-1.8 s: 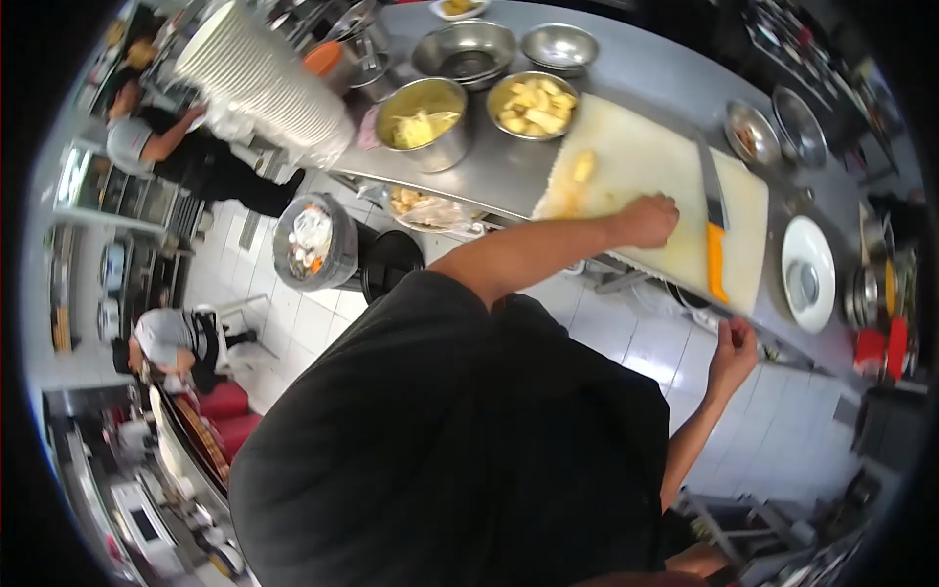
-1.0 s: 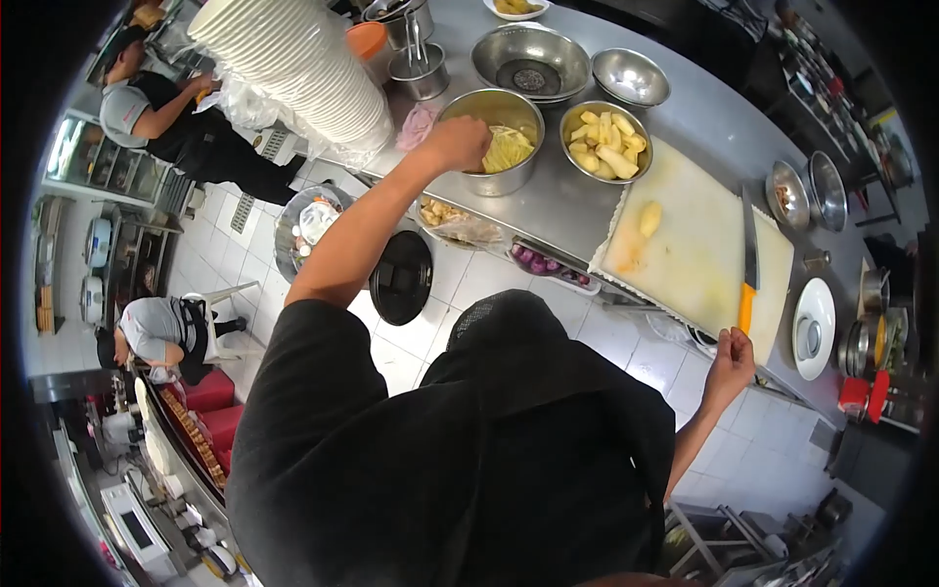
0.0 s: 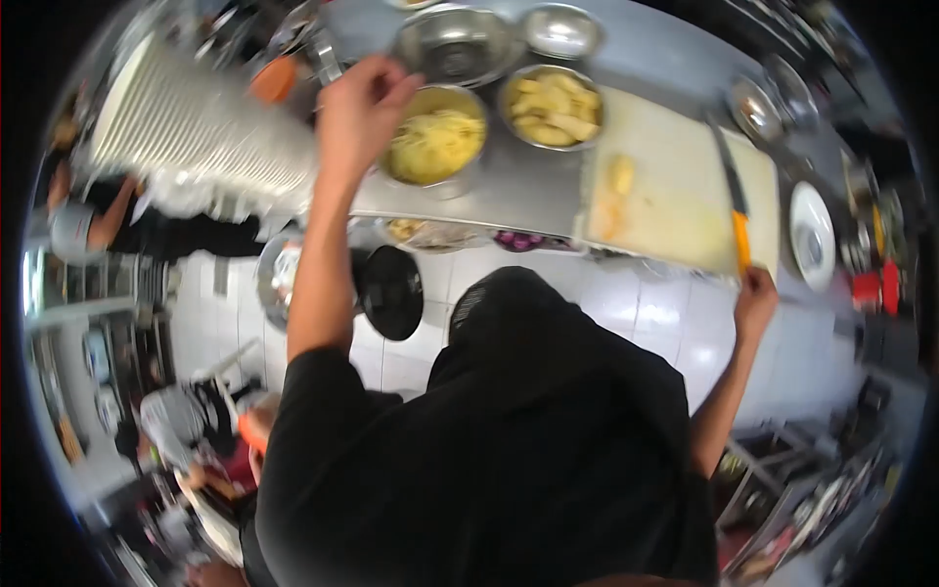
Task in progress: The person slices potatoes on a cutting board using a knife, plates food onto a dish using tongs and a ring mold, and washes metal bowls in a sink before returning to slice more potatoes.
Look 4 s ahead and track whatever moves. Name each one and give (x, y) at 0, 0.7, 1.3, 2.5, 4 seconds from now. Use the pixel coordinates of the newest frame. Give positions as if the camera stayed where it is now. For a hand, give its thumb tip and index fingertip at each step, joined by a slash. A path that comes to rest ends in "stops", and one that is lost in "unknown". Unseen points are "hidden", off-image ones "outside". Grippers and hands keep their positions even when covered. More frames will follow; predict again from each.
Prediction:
chef's knife with orange handle: (737, 203) (732, 189) (712, 197) (692, 203) (692, 203)
left hand: (413, 80)/(402, 82) (627, 194)/(632, 168) (623, 191)/(631, 164) (553, 228)/(553, 219) (338, 265)/(341, 263)
right hand: (748, 277)/(749, 267) (735, 235)/(746, 216) (709, 252)/(719, 236) (736, 212)/(735, 207) outside

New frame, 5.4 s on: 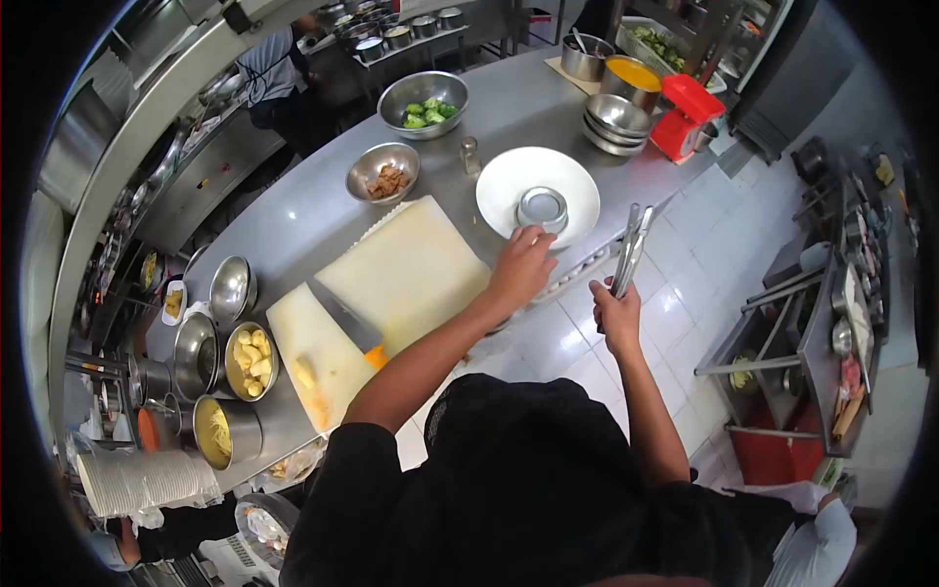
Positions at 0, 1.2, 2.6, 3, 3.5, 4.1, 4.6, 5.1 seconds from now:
metal tongs: (629, 257) (599, 162) (463, 74) (541, 128) (492, 89) (486, 79) (548, 122) (443, 101)
metal ring mold: (541, 211) (541, 166) (437, 280) stops
broccoli floret: hidden hidden (436, 86) (504, 140) (509, 166) stops
broccoli floret: hidden hidden hidden hidden (454, 106) (465, 93) (533, 158) (533, 158)
left hand: (553, 264)/(553, 242) (555, 182)/(551, 171) (482, 269)/(463, 256) (504, 289)/(486, 280) (498, 365)/(482, 368) (529, 464)/(518, 472) (498, 452)/(486, 460) (547, 487)/(537, 495)
right hand: (594, 283)/(606, 282) (592, 184)/(595, 186) (490, 70)/(489, 69) (572, 122)/(560, 120) (525, 87)/(521, 81) (510, 69)/(508, 68) (580, 115)/(570, 109) (453, 89)/(450, 82)

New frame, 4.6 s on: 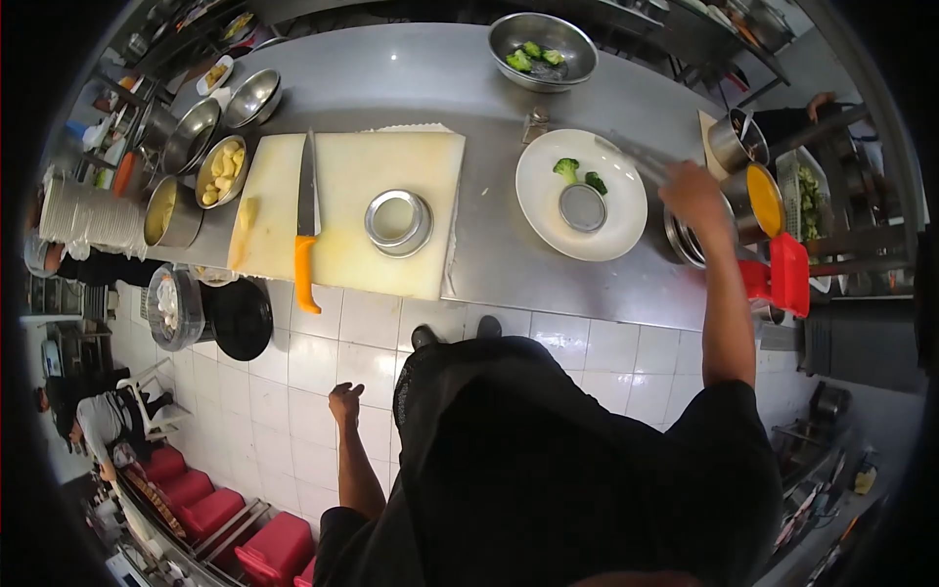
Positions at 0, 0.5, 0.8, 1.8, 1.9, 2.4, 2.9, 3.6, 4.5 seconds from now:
metal tongs: (634, 164) (562, 62) (581, 61) (556, 55) (548, 62) (635, 118) (617, 94) (604, 70) (643, 175)
broccoli floret: hidden (550, 56) (563, 49) (583, 164) stops
broccoli floret: hidden hidden hidden (527, 52) (527, 52) (601, 91) (610, 183) stops
broccoli floret: (518, 60) (518, 60) (518, 60) (518, 60) (518, 60) (518, 60) (518, 60) (570, 51) (599, 161)
left hand: (360, 388)/(349, 385) (375, 446)/(365, 444) (382, 455)/(374, 455) (371, 435)/(361, 433) (377, 448)/(367, 447) (367, 428)/(355, 425) (348, 389)/(336, 384) (369, 445)/(359, 442) (358, 403)/(348, 398)
right hand: (669, 187)/(668, 172) (580, 58)/(585, 51) (603, 69)/(612, 68) (576, 61)/(582, 62) (563, 57)/(570, 58) (660, 147)/(664, 140) (644, 123)/(649, 117) (634, 90)/(640, 86) (668, 192)/(682, 209)

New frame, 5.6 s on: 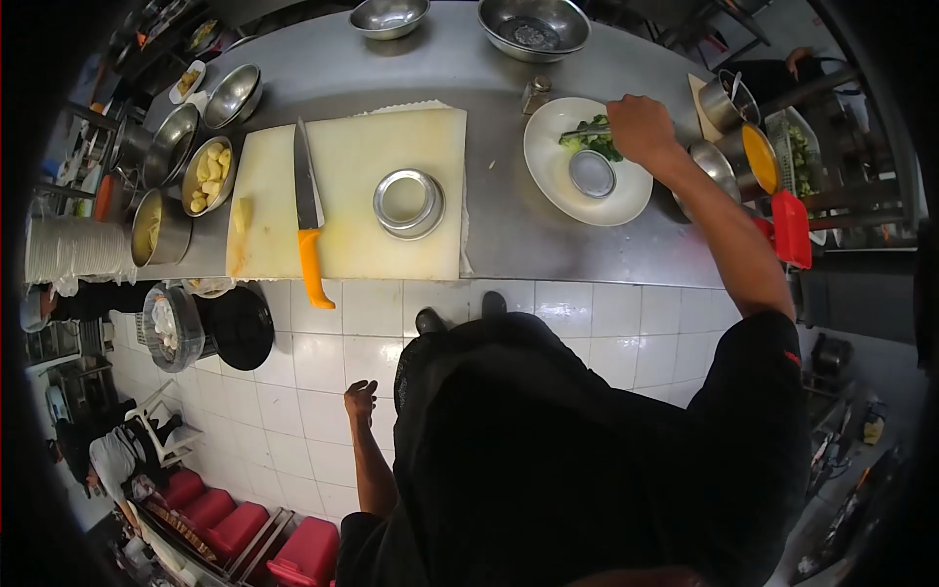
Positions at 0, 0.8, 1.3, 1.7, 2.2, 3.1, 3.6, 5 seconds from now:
metal tongs: (590, 132) (681, 158) (673, 235) (662, 225) (659, 221) (653, 193) (614, 155) (470, 153)
metal ring mold: (408, 203) (408, 203) (408, 203) (408, 203) (408, 203) (408, 203) (408, 203) (390, 214)
round metal mold disc: (591, 173) (591, 173) (591, 173) (592, 174) (592, 174) (562, 170) (554, 190) (394, 218)
left hand: (374, 381)/(366, 380) (407, 347)/(403, 334) (592, 175)/(585, 159) (580, 197)/(583, 192) (579, 195)/(579, 193) (546, 189)/(541, 175) (468, 219)/(448, 202) (358, 212)/(351, 207)
right hand: (622, 122)/(622, 122) (679, 191)/(681, 181) (644, 260)/(645, 267) (638, 255)/(638, 260) (634, 253)/(634, 260) (625, 229)/(625, 230) (588, 200)/(587, 200) (495, 198)/(497, 175)

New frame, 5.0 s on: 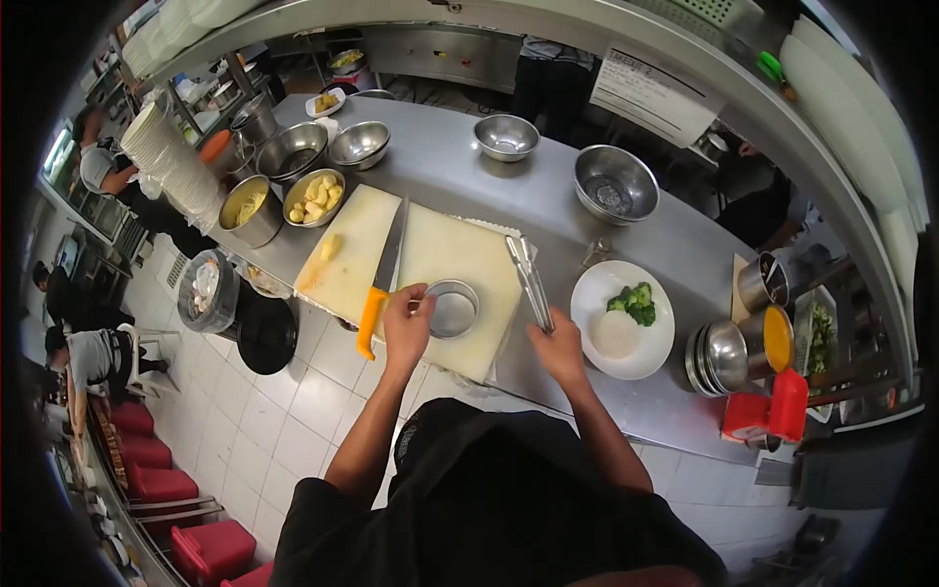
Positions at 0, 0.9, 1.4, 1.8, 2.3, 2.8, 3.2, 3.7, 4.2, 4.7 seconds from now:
metal tongs: (530, 285) (471, 279) stops
large steel bowl: (616, 183) (616, 184) (618, 185) (615, 180) (615, 180) (615, 180) (612, 180) (508, 167) (491, 178) (491, 178)
small steel bowl: (506, 136) (506, 136) (506, 136) (505, 136) (569, 145) (730, 353) stops
left hand: (429, 295)/(424, 288) (372, 316)/(372, 316) (337, 273)/(336, 274) (310, 287)/(310, 290) (308, 288)/(310, 289) (369, 255)/(371, 255) (351, 280)/(351, 279) (323, 301)/(324, 303) (358, 151)/(364, 154) (364, 154)/(360, 150)
right hand: (537, 327)/(544, 309) (643, 205)/(647, 214) (658, 198)/(666, 201) (516, 141)/(523, 150) (593, 168)/(591, 172) (768, 361)/(771, 375) (652, 213)/(650, 219) (552, 180)/(557, 183) (667, 290)/(672, 289) (625, 367)/(622, 361)

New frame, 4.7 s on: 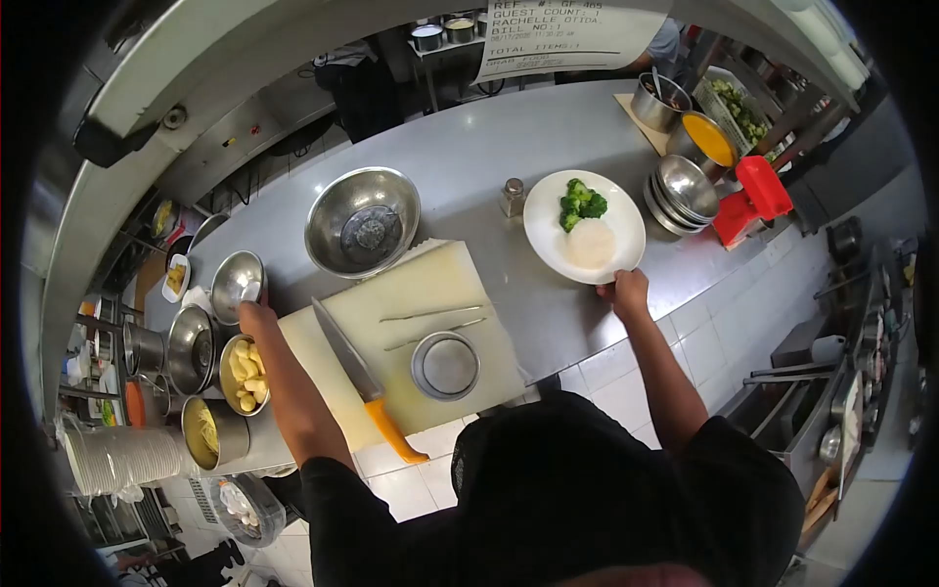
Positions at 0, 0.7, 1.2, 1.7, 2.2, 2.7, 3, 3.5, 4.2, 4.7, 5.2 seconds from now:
white plate: (584, 226) (506, 138) (503, 139) (503, 139) hidden hidden hidden hidden hidden hidden hidden
small steel bowl with food residue: (238, 286) (355, 247) (681, 172) (775, 308) (815, 300) (830, 255) (864, 264) (879, 262) (891, 274) (887, 286) (882, 311)
curved chrome faucet: hidden hidden hidden hidden hidden (907, 327) (907, 327) (907, 327) (907, 327) (902, 342) (895, 351)
left hand: (244, 297)/(238, 294) (334, 317)/(338, 308) (637, 204)/(634, 198) (739, 314)/(736, 308) (794, 301)/(792, 296) (816, 254)/(815, 250) (853, 257)/(852, 256) (871, 254)/(870, 252) (885, 267)/(884, 266) (881, 280)/(881, 278) (881, 303)/(880, 303)
right hand: (615, 270)/(608, 266) (541, 151)/(535, 150) (621, 231)/(614, 235) (788, 336)/(782, 331) (822, 377)/(822, 372) (859, 333)/(859, 333) (861, 378)/(860, 384) (886, 330)/(887, 332) (897, 326)/(899, 334) (889, 342)/(888, 348) (880, 326)/(878, 330)

